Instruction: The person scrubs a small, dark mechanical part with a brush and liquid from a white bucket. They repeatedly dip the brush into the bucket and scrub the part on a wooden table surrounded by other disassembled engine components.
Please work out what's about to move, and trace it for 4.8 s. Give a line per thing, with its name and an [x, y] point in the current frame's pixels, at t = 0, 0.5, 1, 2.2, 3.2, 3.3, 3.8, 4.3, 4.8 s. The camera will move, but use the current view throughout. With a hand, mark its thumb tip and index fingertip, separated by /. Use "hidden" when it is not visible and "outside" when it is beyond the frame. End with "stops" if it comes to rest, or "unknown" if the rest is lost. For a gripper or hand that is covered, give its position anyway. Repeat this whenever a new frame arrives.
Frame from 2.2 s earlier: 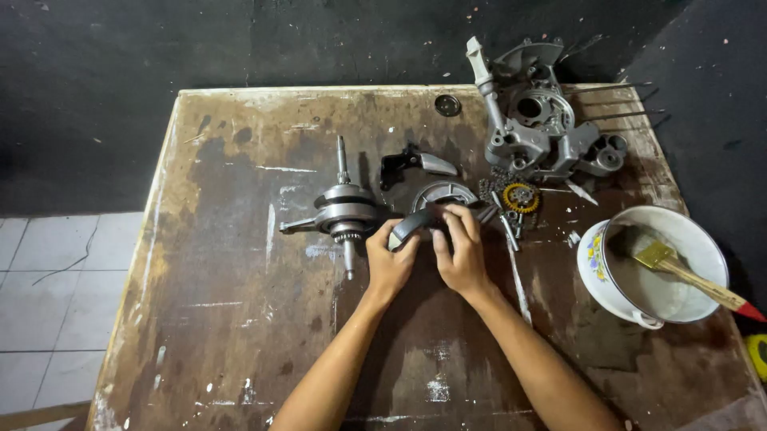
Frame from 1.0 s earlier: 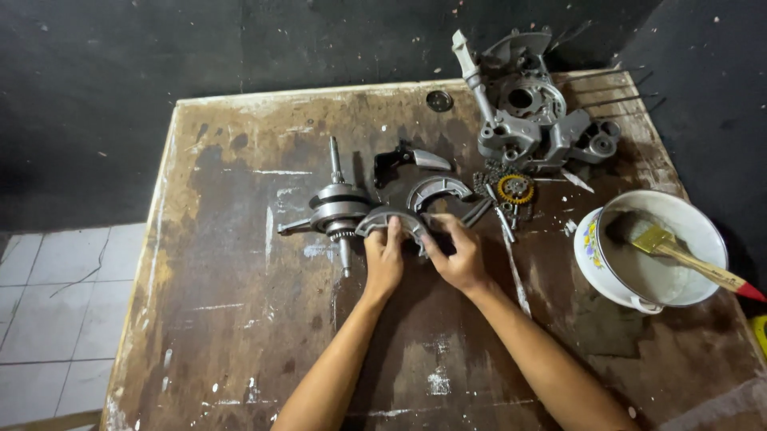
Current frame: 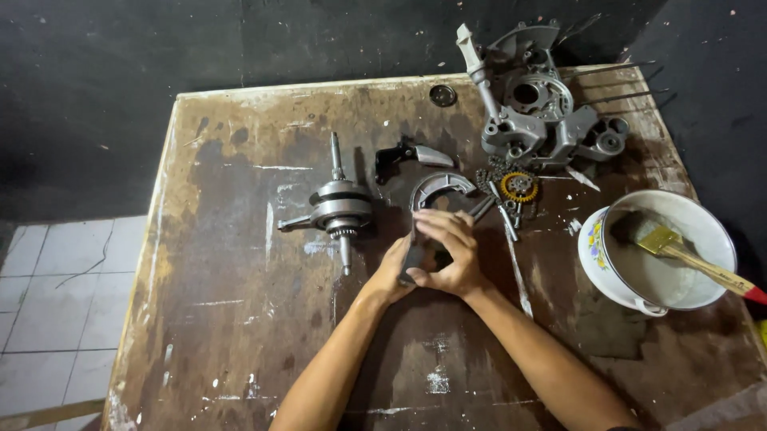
curved metal brake shoe: [411, 255] [405, 256] [402, 257] [407, 215] [384, 203] stops
curved metal brake shoe: [440, 182] [440, 182] [440, 182] [440, 182] [454, 189] [456, 193] [415, 200] [411, 222] [410, 246]
small gray piece of sandpaper: [429, 238] [423, 243] [421, 242] hidden [576, 207] [545, 192] [435, 227] [434, 241] [425, 232]
paintbrush with red-tipped handle: [698, 263] [698, 263] [698, 263] [710, 271] [668, 281] stops
left hand: [412, 233]/[427, 241] [411, 237]/[427, 240] [404, 230]/[426, 232] [410, 228]/[401, 218] [435, 195]/[434, 192] [433, 200]/[436, 195] [415, 215]/[425, 210] [410, 221]/[421, 225] [411, 227]/[423, 234]
right hand: [406, 273]/[420, 223] [401, 274]/[411, 237] [405, 280]/[405, 243] [629, 262]/[627, 253] [559, 198]/[568, 188] [525, 179]/[535, 172] [428, 229]/[429, 204] [422, 252]/[429, 215] [419, 259]/[419, 221]

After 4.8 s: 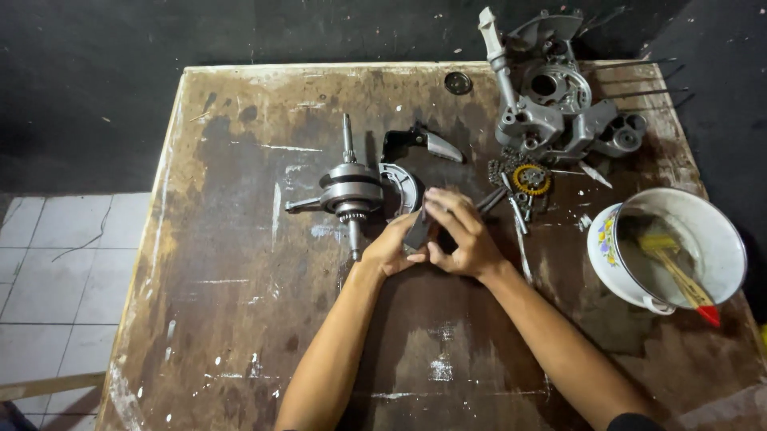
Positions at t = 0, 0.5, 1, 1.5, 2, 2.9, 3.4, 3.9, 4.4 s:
right hand: [428, 244]/[430, 204] [421, 247]/[424, 204] [425, 241]/[424, 206] [435, 220]/[435, 192] [440, 228]/[439, 214] [434, 217]/[434, 192] stops

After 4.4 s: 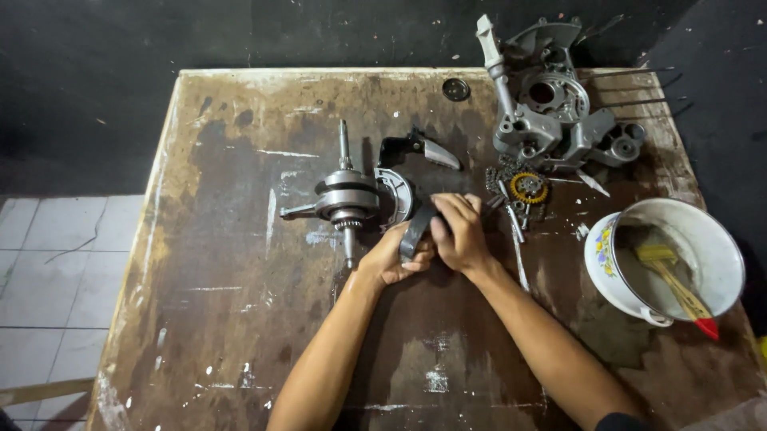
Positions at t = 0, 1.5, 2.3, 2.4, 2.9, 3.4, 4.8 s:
small gray piece of sandpaper: [437, 213] [430, 220] [432, 218] [429, 223] [449, 216] [433, 229] [437, 217]
left hand: [418, 219]/[426, 233] [420, 211]/[427, 218] [422, 215]/[436, 218] [420, 219]/[435, 219] [424, 217]/[441, 222] [420, 219]/[435, 216] [424, 219]/[433, 227]
right hand: [428, 227]/[426, 204] [423, 239]/[420, 229] [427, 236]/[428, 207] [422, 239]/[427, 214] [443, 219]/[440, 198] [427, 248]/[426, 213] [432, 226]/[428, 202]

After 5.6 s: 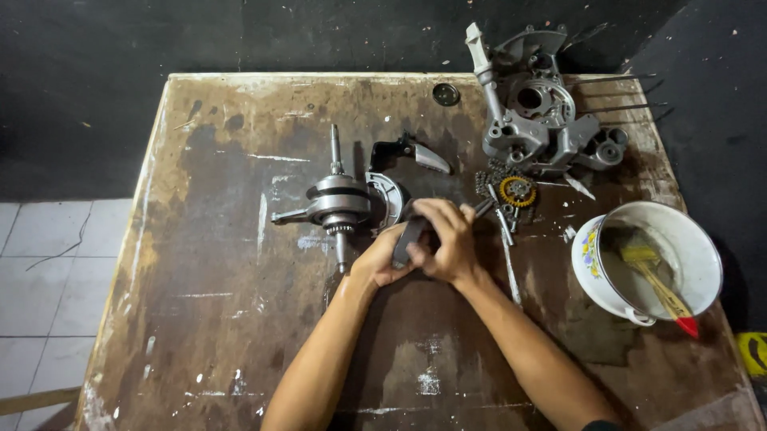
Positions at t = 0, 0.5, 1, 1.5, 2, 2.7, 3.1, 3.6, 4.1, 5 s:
small gray piece of sandpaper: [425, 225] [409, 232] [419, 217] [433, 213] [429, 223] [418, 229] [431, 226] [413, 227] [415, 231] [417, 238]
left hand: [413, 224]/[419, 229] [404, 217]/[419, 221] [406, 223]/[423, 228] [414, 220]/[429, 224] [419, 220]/[434, 220] [414, 220]/[430, 221] [411, 220]/[422, 228] [408, 219]/[420, 224] [399, 220]/[417, 235] [404, 221]/[415, 225]
right hand: [408, 246]/[417, 207] [400, 264]/[410, 221] [401, 255]/[415, 209] [403, 249]/[426, 200] [403, 247]/[424, 202] [401, 258]/[414, 214] [403, 254]/[426, 212] [403, 257]/[415, 217] [402, 255]/[409, 217] [406, 245]/[409, 227]

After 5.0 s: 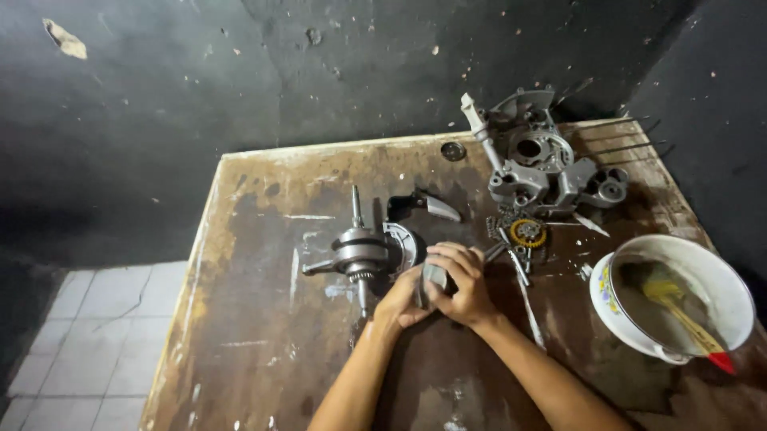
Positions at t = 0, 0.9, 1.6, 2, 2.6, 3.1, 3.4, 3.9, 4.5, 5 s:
curved metal brake shoe: [423, 291] [420, 287] [421, 278] [419, 282] [430, 275] [429, 292] [434, 281] [426, 286] [428, 277] [426, 288]
small gray piece of sandpaper: [435, 277] [430, 271] [433, 261] [437, 259] [444, 256] hidden hidden hidden hidden hidden
left hand: [425, 265]/[436, 268] [424, 262]/[435, 262] [423, 262]/[435, 261] [420, 262]/[434, 266] [429, 261]/[447, 264] [428, 269]/[443, 278] [433, 270]/[446, 283] [430, 268]/[441, 278] stops
right hand: [425, 284]/[427, 267] [422, 276]/[416, 256] [418, 284]/[414, 252] [413, 294]/[413, 256] [434, 271]/[437, 236] [444, 281]/[429, 258] [453, 265]/[435, 249] [449, 274]/[428, 259] [452, 248]/[432, 243] [438, 273]/[423, 254]

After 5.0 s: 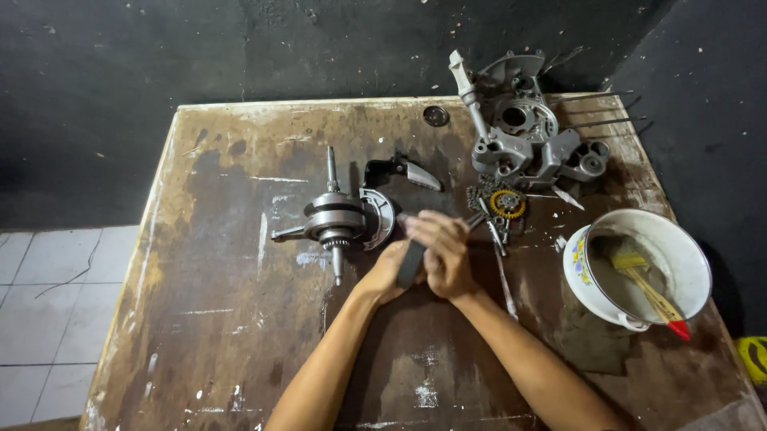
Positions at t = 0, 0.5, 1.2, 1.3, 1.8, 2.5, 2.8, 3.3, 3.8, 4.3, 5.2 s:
curved metal brake shoe: [410, 261] [405, 252] [397, 250] [406, 257] [410, 242] [412, 264] [412, 252] [415, 254] [418, 256] stops
small gray piece of sandpaper: hidden [416, 236] [405, 246] [410, 235] [424, 251] [420, 251] [413, 251] [401, 250] [428, 233] stops
left hand: [412, 240]/[423, 254] [408, 237]/[422, 241] [410, 237]/[429, 238] [408, 238]/[423, 242] [424, 242]/[438, 238] [416, 240]/[430, 239] [410, 236]/[423, 243] [414, 236]/[434, 238] [416, 239]/[431, 243] [425, 245]/[442, 250] [418, 241]/[434, 247]
right hand: [426, 247]/[410, 226] [401, 265]/[401, 231] [397, 270]/[395, 250] [392, 272]/[396, 241] [408, 264]/[409, 250] [412, 280]/[409, 241] [413, 267]/[412, 225] [402, 288]/[397, 252] [422, 265]/[422, 224] [433, 252]/[428, 230] [423, 256]/[422, 228]

